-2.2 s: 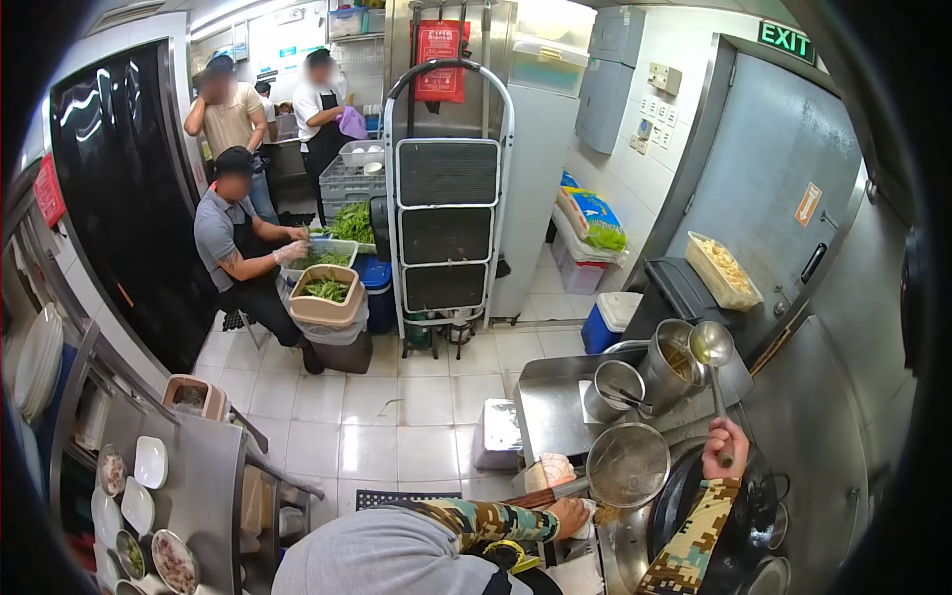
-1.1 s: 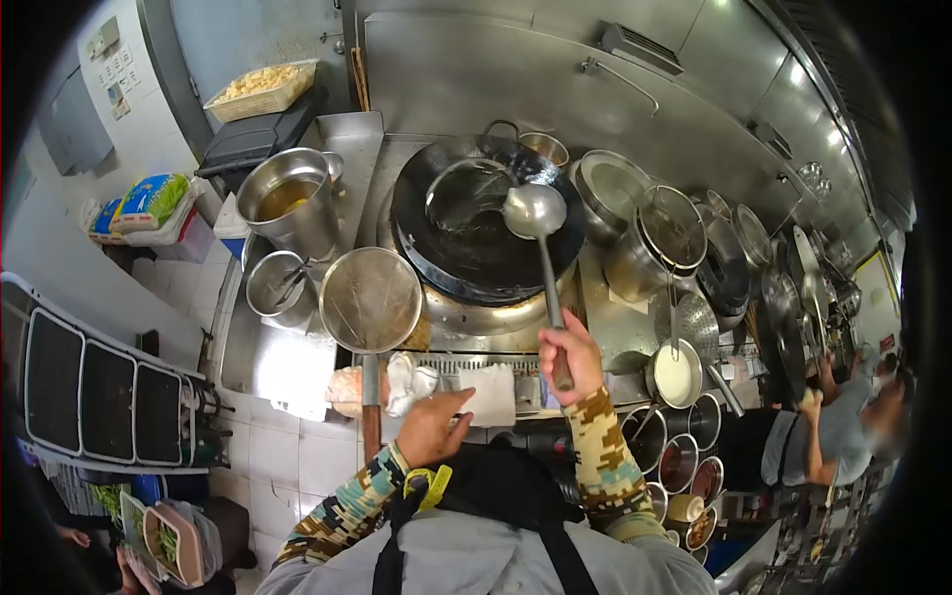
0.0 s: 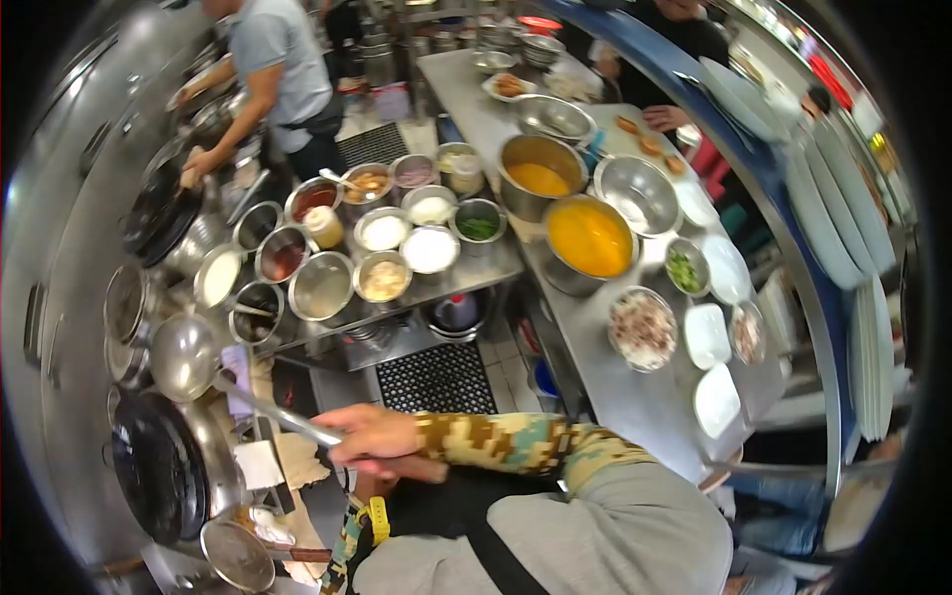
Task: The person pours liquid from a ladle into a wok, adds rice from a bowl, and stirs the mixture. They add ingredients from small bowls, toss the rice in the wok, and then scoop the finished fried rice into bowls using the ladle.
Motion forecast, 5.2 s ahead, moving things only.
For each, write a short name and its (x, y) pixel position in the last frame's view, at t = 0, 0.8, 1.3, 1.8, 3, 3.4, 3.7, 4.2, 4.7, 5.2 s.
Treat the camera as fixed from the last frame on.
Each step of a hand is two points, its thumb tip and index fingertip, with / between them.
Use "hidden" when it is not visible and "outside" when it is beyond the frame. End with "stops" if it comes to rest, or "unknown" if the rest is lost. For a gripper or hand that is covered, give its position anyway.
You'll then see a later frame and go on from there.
long steel ladle with wooden grip: (268, 409) (638, 259) (577, 181) (573, 183) (554, 187) (555, 189) (553, 181) (604, 188) (598, 187) (583, 189)
steel bowl for rice and diced meat: (643, 329) (643, 329) (643, 329) (643, 329) (643, 329) (643, 329) (643, 329) (643, 329) (643, 329) (623, 335)
left hand: (403, 452)/(400, 441) (565, 328)/(568, 328) (515, 178)/(512, 189) (510, 182)/(502, 192) (497, 193)/(492, 201) (502, 191)/(496, 200) (509, 182)/(504, 192) (606, 267)/(607, 267) (595, 300)/(611, 303) (618, 310)/(625, 312)
right hand: (338, 458)/(305, 433) (646, 350)/(642, 323) (591, 257)/(597, 227) (596, 261)/(598, 225) (588, 261)/(584, 222) (583, 230)/(581, 216) (589, 211)/(582, 208) (606, 206)/(598, 201) (616, 206)/(600, 202) (608, 211)/(601, 209)

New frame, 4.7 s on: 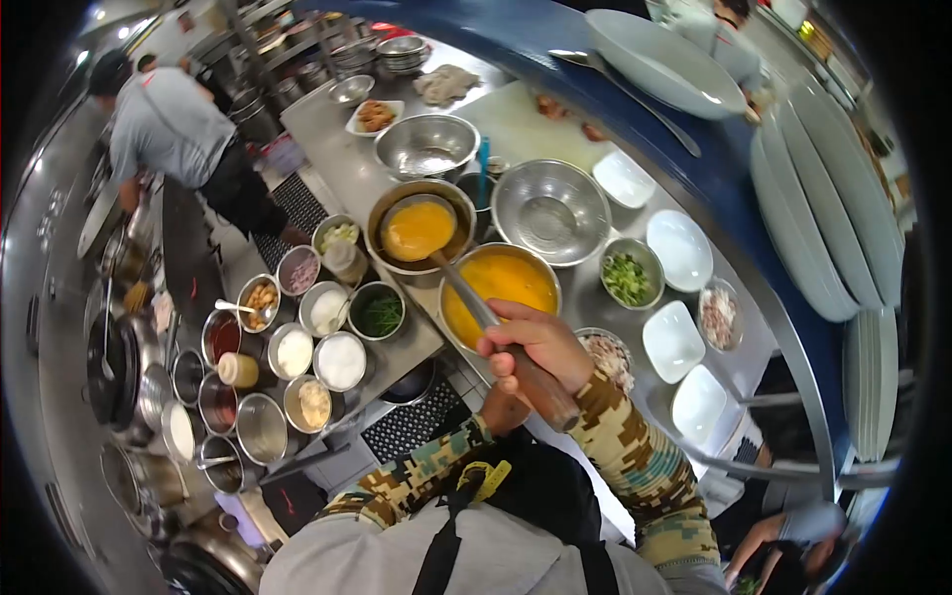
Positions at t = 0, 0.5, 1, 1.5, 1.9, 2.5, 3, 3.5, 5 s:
long steel ladle with wooden grip: (467, 297) (431, 307) (392, 318) (399, 346) (447, 361) (426, 329) (364, 552) outside outside
steel bowl for rice and diced meat: (607, 358) (572, 388) (531, 418) (396, 374) (399, 360) (391, 334) (333, 400) outside outside
left hand: (519, 380)/(541, 367) (548, 384)/(560, 374) (489, 424)/(488, 427) (371, 400)/(377, 404) (384, 390)/(390, 391) (380, 366)/(387, 375) (329, 430)/(340, 432) outside outside
right hand: (493, 330)/(479, 307) (482, 345)/(484, 311) (475, 344)/(461, 320) (495, 376)/(465, 354) (520, 356)/(504, 382) (489, 320)/(474, 347) outside/(435, 554) outside (231, 594)/outside

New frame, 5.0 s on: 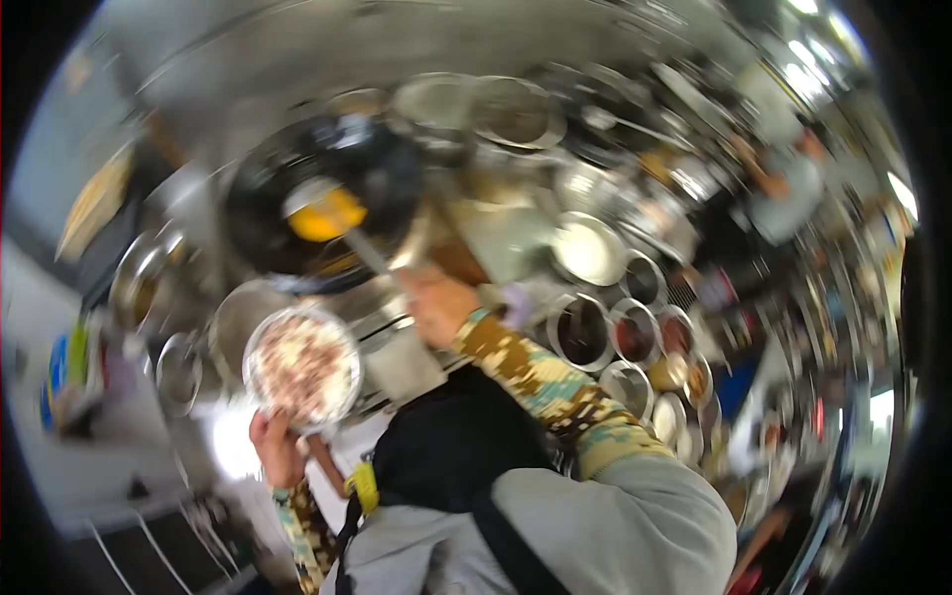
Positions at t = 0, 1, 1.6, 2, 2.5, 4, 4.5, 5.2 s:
steel bowl for rice and diced meat: (303, 366) (669, 421) (697, 437) (696, 435) (693, 440) (641, 447) (639, 452) (440, 425)
small steel seasoning spoon: hidden (688, 461) (694, 453) (693, 452) (694, 456) (659, 446) (675, 452) hidden
left hand: (286, 415)/(286, 408) (631, 428)/(636, 412) (671, 437)/(676, 426) (672, 435)/(673, 426) (668, 438)/(668, 432) (597, 458)/(599, 449) (591, 464)/(595, 458) (378, 464)/(379, 452)
right hand: (417, 307)/(404, 274) (707, 476)/(711, 484) (722, 463)/(712, 470) (716, 466)/(708, 474) (719, 479)/(709, 482) (693, 453)/(686, 462) (717, 464)/(706, 472) (713, 395)/(714, 377)

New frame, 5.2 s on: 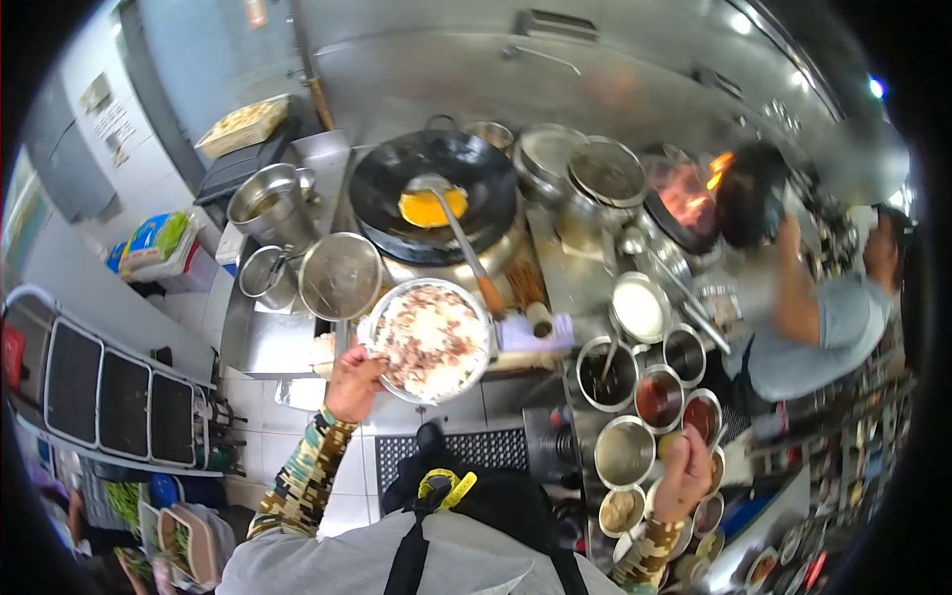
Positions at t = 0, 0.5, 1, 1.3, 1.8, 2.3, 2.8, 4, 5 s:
long steel ladle with wooden grip: (460, 238) (451, 215) (468, 217) (477, 225) (456, 208) (451, 213) (448, 223) (460, 208) (468, 247)
steel bowl for rice and diced meat: (430, 341) (328, 281) (342, 280) stops
left hand: (379, 361)/(385, 353) (311, 300)/(304, 301) (322, 300)/(315, 299) (322, 290)/(317, 286) (436, 386)/(431, 389) (441, 397)/(438, 397) (396, 436)/(390, 437) (380, 439)/(379, 436) (505, 436)/(503, 434)
right hand: (680, 443)/(691, 429) (467, 273)/(477, 243) (475, 259)/(479, 235) (494, 270)/(496, 242) (478, 270)/(477, 236) (468, 271)/(474, 241) (471, 277)/(474, 255) (470, 239)/(475, 223) (551, 477)/(556, 474)

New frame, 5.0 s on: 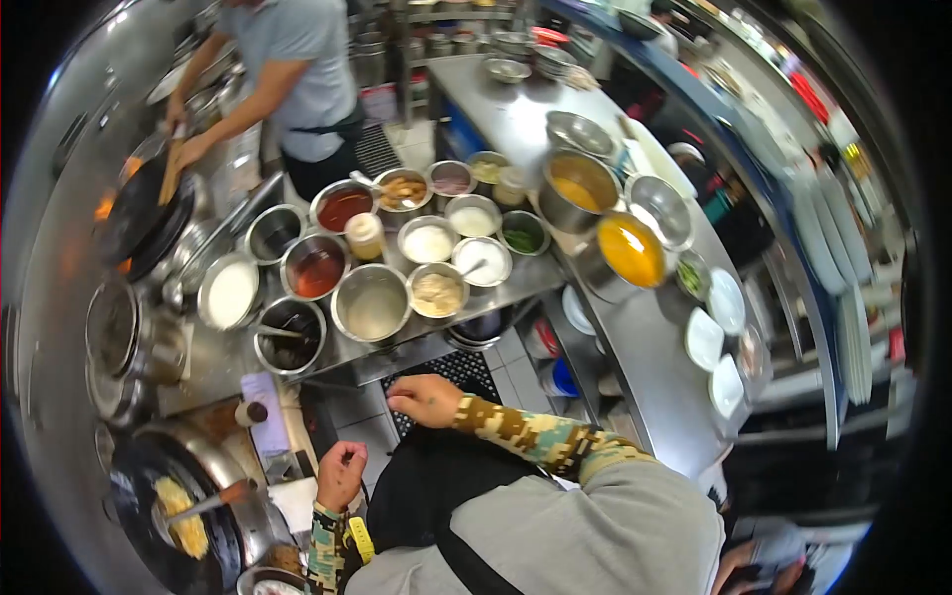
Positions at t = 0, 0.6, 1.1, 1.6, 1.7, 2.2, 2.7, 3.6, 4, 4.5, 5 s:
steel pot partly filled with beaten egg: (579, 189) (579, 189) (586, 185) (593, 132) (590, 123) (579, 107) (665, 199) (646, 286) hidden hidden hidden
steel pot full of beaten egg: (626, 251) (626, 251) (631, 254) (644, 245) (637, 231) (582, 187) (578, 175) (578, 175) (578, 175) hidden hidden
left hand: (363, 453)/(363, 452) (571, 214)/(565, 218) (566, 186)/(561, 192) (563, 129)/(565, 134) (558, 120)/(560, 125) (525, 111)/(525, 119) (610, 203)/(608, 209) (516, 330)/(503, 328) (330, 561)/(327, 554) outside outside
right hand: (393, 405)/(392, 395) (651, 280)/(644, 292) (654, 282)/(652, 284) (670, 273)/(671, 276) (665, 256)/(665, 260) (605, 206)/(604, 208) (611, 282)/(601, 278) (501, 359)/(503, 362) (228, 534)/(220, 522) (337, 491)/(336, 488) (322, 534)/(312, 536)

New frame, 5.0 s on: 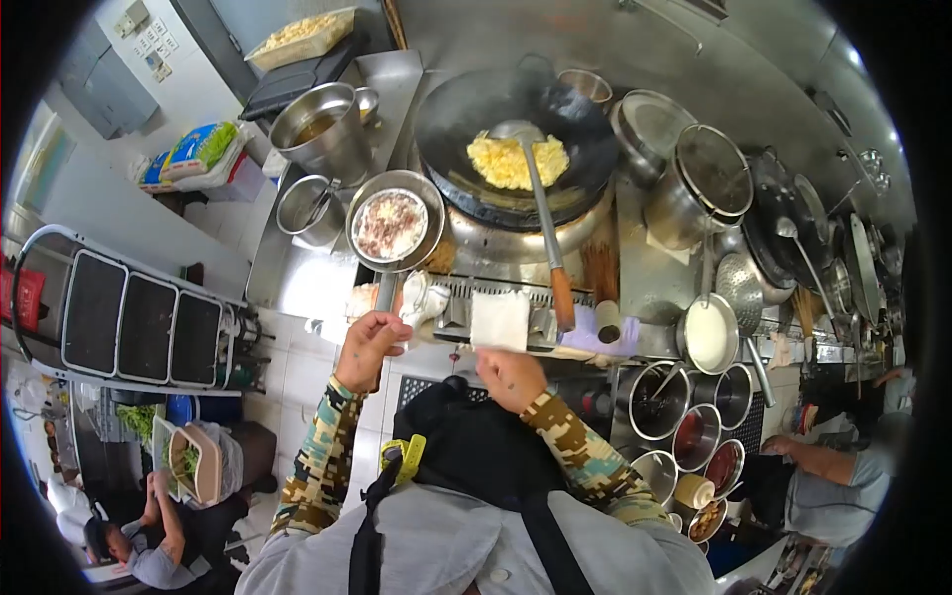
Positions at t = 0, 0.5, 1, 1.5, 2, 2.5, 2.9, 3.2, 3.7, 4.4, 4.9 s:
long steel ladle with wooden grip: (541, 208) (572, 189) (539, 187) (526, 193) (537, 181) (559, 200) (566, 158) (547, 192) (612, 224) (570, 189) (553, 216)
steel bowl for rice and diced meat: (391, 225) (390, 225) (394, 226) (390, 227) (394, 227) (387, 229) (387, 232) (383, 197) (482, 83) (431, 70) (382, 89)
left hand: (395, 326)/(399, 325) (385, 270)/(380, 269) (378, 263)/(377, 259) (377, 260)/(375, 259) (377, 253)/(371, 250) (370, 251)/(367, 254) (364, 253)/(362, 253) (343, 220)/(342, 218) (449, 80)/(446, 85) (400, 86)/(391, 94) (352, 117)/(351, 127)
right hand: (483, 373)/(480, 352) (554, 250)/(573, 218) (526, 231)/(549, 208) (531, 280)/(544, 233) (532, 248)/(554, 213) (536, 266)/(563, 238) (549, 225)/(569, 196) (583, 288)/(579, 246) (641, 360)/(658, 306) (593, 273)/(597, 224) (561, 286)/(566, 253)

